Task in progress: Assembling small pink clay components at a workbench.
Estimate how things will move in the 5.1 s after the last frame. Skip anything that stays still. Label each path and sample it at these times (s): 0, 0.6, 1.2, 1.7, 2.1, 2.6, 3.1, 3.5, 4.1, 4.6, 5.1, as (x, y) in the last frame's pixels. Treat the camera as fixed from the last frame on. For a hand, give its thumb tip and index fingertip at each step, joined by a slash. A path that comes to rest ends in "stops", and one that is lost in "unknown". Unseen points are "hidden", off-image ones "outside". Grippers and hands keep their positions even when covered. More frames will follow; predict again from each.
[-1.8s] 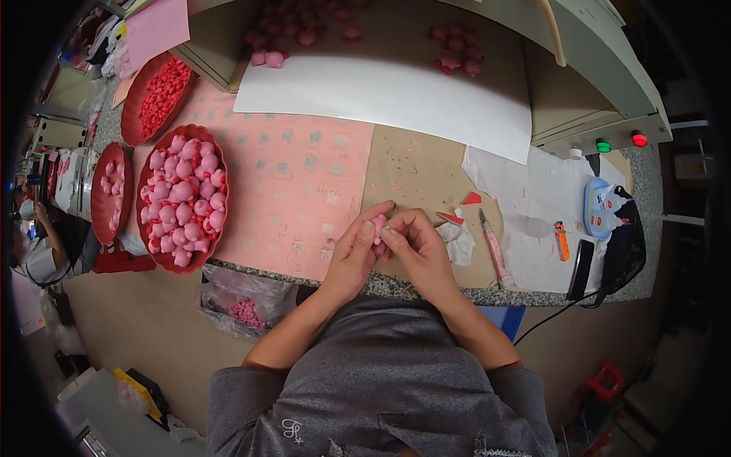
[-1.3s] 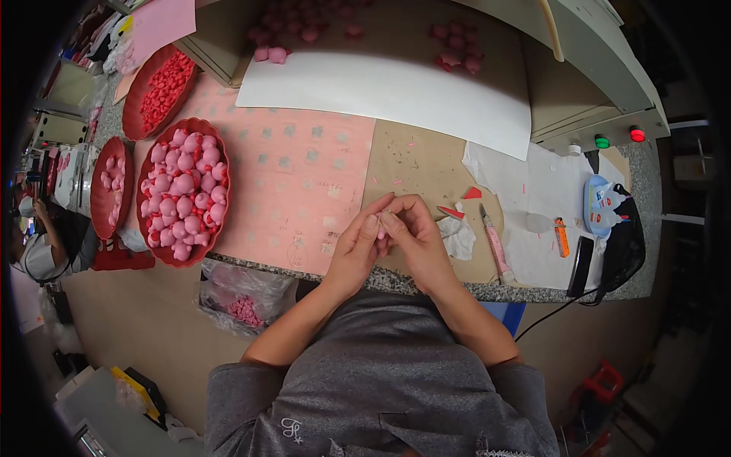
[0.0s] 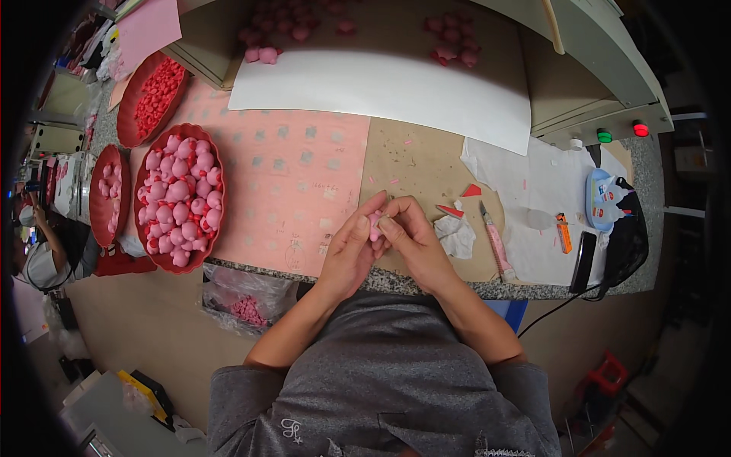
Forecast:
pink toy figure with red feet: (375, 226) (371, 223) (372, 223) (368, 217) (367, 217) (370, 215) (371, 216) (370, 217) (377, 218) (368, 211) (368, 213)
left hand: (360, 218)/(382, 197) (356, 215)/(373, 193) (354, 218)/(375, 200) (354, 214)/(372, 200) (354, 213)/(371, 201) (352, 212)/(371, 197) (352, 214)/(369, 197) (357, 214)/(372, 200) (360, 213)/(375, 199) (348, 209)/(366, 193) (350, 212)/(363, 193)
right hand: (383, 225)/(384, 222) (382, 234)/(381, 230) (397, 212)/(393, 211) (382, 225)/(381, 219) (374, 227)/(377, 220) (405, 205)/(406, 200) (397, 213)/(392, 207) (381, 217)/(379, 213) (383, 205)/(383, 203) (401, 222)/(399, 215) (400, 221)/(398, 215)

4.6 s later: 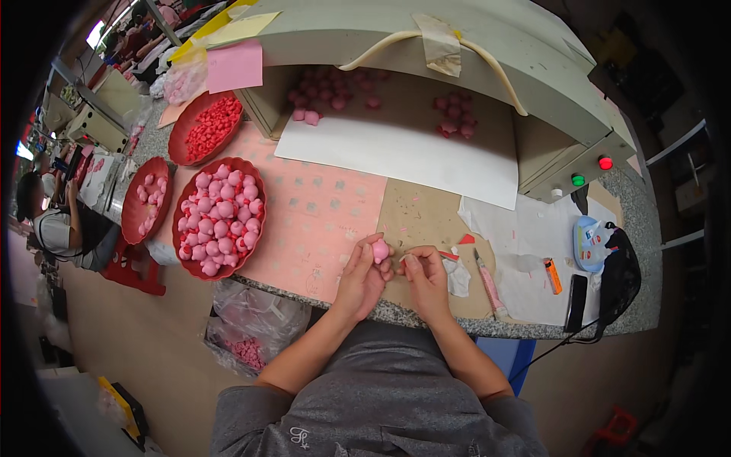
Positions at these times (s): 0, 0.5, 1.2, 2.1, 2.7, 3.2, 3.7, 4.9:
pink toy figure with red feet: (380, 250) (381, 251) (375, 252) (364, 252) (315, 244) hidden hidden hidden
pink toy figure with red feet: (312, 118) (312, 118) (312, 118) (312, 118) (312, 118) (312, 118) (312, 118) (386, 211)
thin wooden pick: (403, 259) (401, 258) (404, 261) (422, 261) (426, 262) (412, 258) hidden hidden
left hand: (364, 246)/(380, 235) (366, 249)/(378, 235) (356, 247)/(379, 236) (344, 245)/(370, 244) (294, 233)/(309, 222) (245, 220)/(229, 198) (242, 224)/(233, 200) (391, 212)/(397, 197)
right hand: (407, 261)/(406, 256) (406, 259)/(405, 256) (410, 263)/(410, 257) (421, 265)/(427, 258) (422, 268)/(426, 262) (414, 266)/(417, 260) (499, 295)/(504, 289) (536, 400)/(555, 384)

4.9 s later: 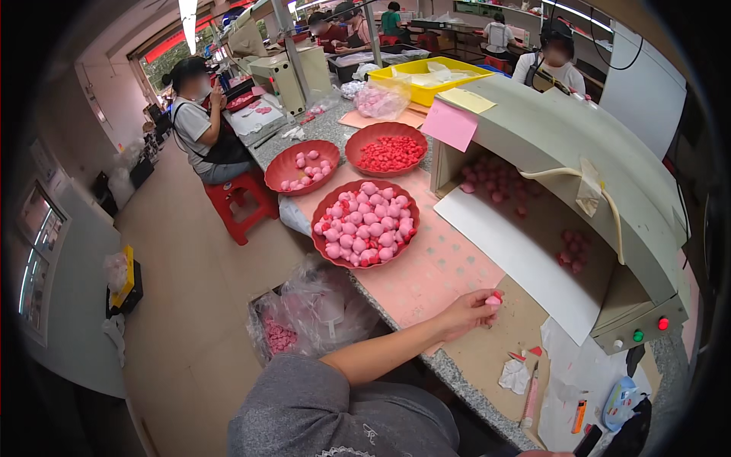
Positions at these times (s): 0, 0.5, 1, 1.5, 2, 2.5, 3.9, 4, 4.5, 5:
pink toy figure with red feet: (493, 300) (495, 317) (488, 326) (486, 334) (486, 337) (488, 339) stops
left hand: (498, 303)/(506, 294) (499, 326)/(507, 304) (476, 337)/(486, 312) (479, 348)/(491, 328) (477, 346)/(490, 325) (478, 334)/(490, 332) (481, 332)/(495, 328) (481, 333)/(495, 330) (481, 337)/(494, 336) (480, 340)/(492, 337)

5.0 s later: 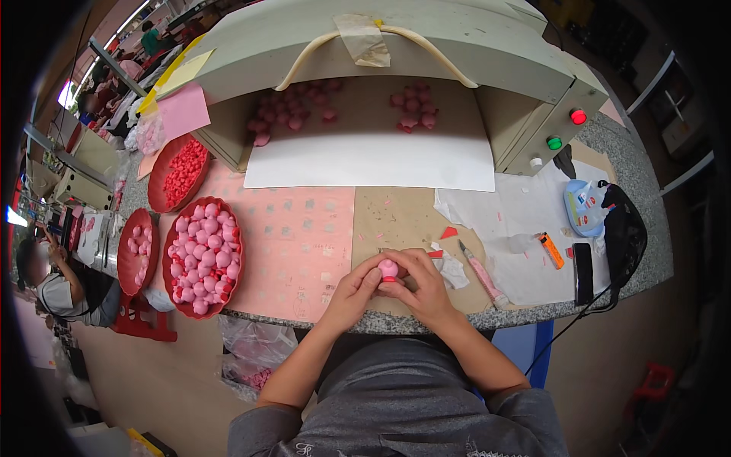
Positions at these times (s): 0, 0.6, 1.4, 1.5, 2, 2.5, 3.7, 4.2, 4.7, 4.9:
pink toy figure with red feet: (387, 270) (391, 272) (385, 268) (385, 268) (381, 270) (387, 271) (360, 278) (367, 277) stops
folded red sandpaper strip: (434, 255) (434, 255) (434, 255) (434, 255) (434, 255) (434, 255) (406, 266) (391, 271) (388, 272) (385, 276)
left hand: (377, 271)/(389, 254) (391, 289)/(389, 249) (386, 279)/(383, 246) (386, 280)/(383, 246) (387, 284)/(383, 248) (388, 284)/(383, 254) (369, 287)/(370, 262) (374, 290)/(371, 262) stops
right hand: (386, 284)/(393, 257) (392, 285)/(394, 259) (389, 286)/(389, 257) (389, 286)/(390, 257) (389, 287)/(388, 257) (394, 285)/(394, 261) (411, 270)/(406, 259) (399, 272)/(393, 261) stops

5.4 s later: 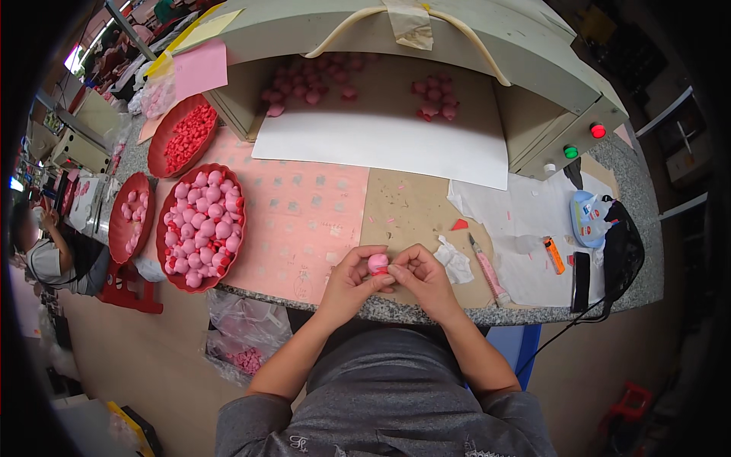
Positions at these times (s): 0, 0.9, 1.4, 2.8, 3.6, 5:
folded red sandpaper strip: (386, 268) (389, 265) (390, 266) (410, 250) (403, 251) (392, 258)
left hand: (387, 278)/(384, 249) (386, 278)/(385, 250) (388, 279)/(385, 251) (361, 256)/(378, 251) (352, 246)/(375, 244) (364, 258)/(373, 242)
right hand: (397, 266)/(398, 262) (397, 266)/(400, 262) (396, 266)/(400, 262) (420, 251)/(423, 250) (413, 254)/(410, 248) (404, 261)/(399, 253)

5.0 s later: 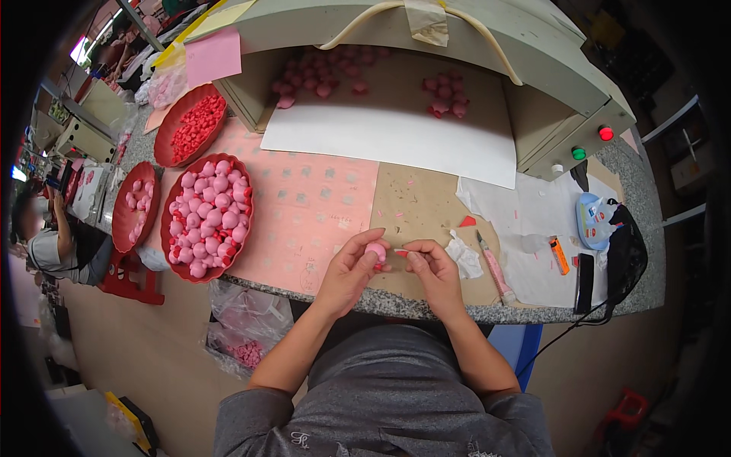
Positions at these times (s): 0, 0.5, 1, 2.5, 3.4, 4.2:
folded red sandpaper strip: (401, 252) (408, 250) (415, 251) hidden (421, 246) (420, 245)
left hand: (372, 251)/(382, 237) (388, 274)/(382, 249) (394, 278)/(391, 255) (319, 104)/(309, 96) (375, 251)/(373, 225) (380, 262)/(378, 232)
right hand: (411, 256)/(407, 248) (418, 252)/(412, 245) (421, 253)/(416, 245) (430, 250)/(428, 244) stops

